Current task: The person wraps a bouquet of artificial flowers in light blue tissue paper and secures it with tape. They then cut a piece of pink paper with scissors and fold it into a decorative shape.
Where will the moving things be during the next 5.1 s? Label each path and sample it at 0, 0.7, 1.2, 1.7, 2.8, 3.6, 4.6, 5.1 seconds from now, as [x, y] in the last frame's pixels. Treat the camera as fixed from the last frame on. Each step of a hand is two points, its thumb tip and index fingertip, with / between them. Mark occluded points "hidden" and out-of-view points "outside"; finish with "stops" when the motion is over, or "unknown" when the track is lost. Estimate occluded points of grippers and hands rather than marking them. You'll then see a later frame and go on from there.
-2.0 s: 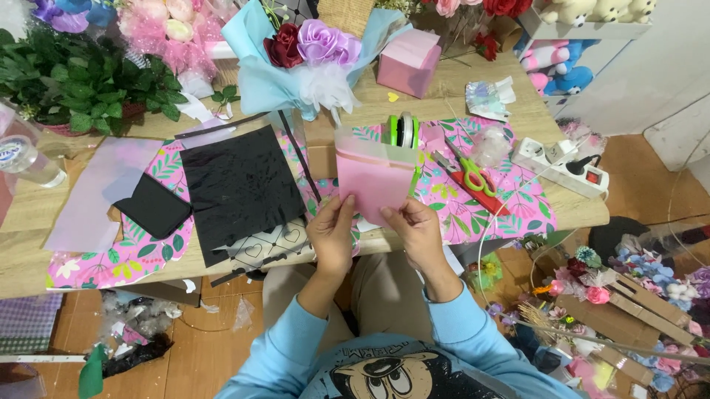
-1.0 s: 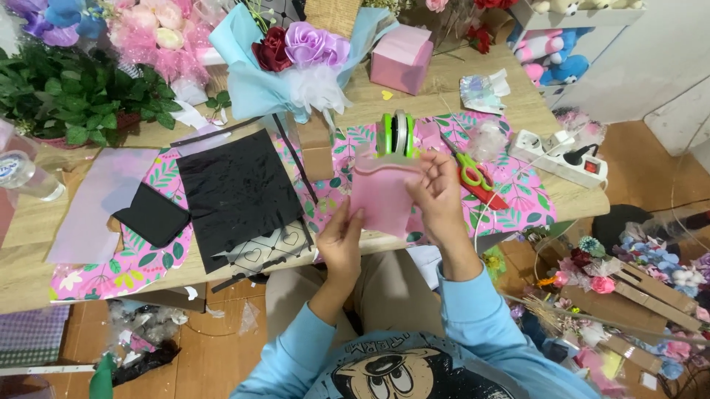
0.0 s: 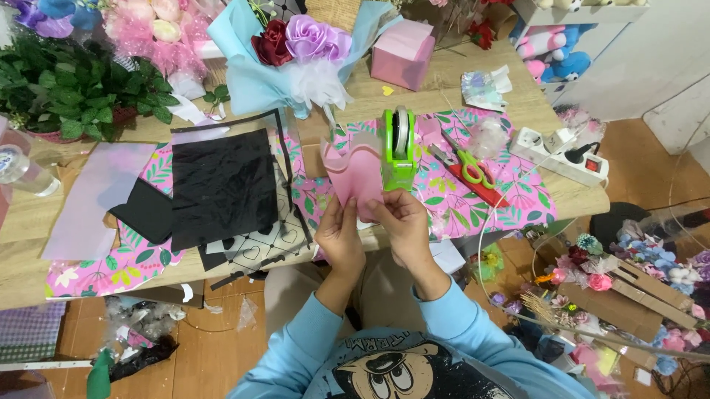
left hand: [355, 201]/[340, 187] [351, 200]/[342, 188] [349, 201]/[335, 186] [347, 202]/[337, 189] [356, 208]/[348, 196] [367, 216]/[362, 200] [347, 215]/[342, 201] [348, 216]/[343, 201]
right hand: [367, 201]/[374, 200] [373, 190]/[372, 193] [359, 208]/[374, 178] [361, 204]/[368, 177] [368, 206]/[369, 204] [362, 205]/[369, 198] [392, 154]/[396, 138] [365, 178]/[372, 183]

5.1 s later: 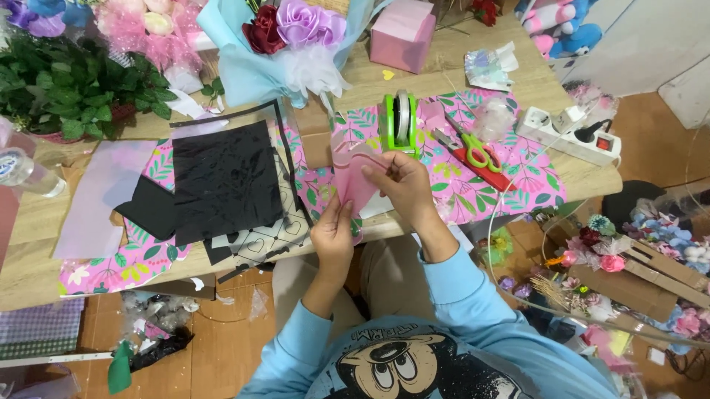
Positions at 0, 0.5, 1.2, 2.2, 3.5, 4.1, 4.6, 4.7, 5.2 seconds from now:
pink wrapping paper piece: [356, 174] [358, 180] [363, 181] [359, 148] [369, 144] [373, 151] [368, 140] [374, 143] [391, 121]
left hand: [348, 206]/[343, 191] [345, 209]/[339, 192] [352, 205]/[352, 194] [349, 180]/[344, 168] [359, 169]/[357, 168] [361, 178]/[358, 171] [363, 175]/[359, 167] [363, 175]/[359, 168] [310, 124]/[279, 117]
right hand: [363, 166]/[371, 172] [365, 178]/[368, 156] [389, 149]/[397, 128] [359, 185]/[361, 181] [363, 175]/[364, 168] [360, 179]/[360, 175] [361, 172]/[360, 174] [361, 173]/[360, 172] [368, 149]/[369, 152]

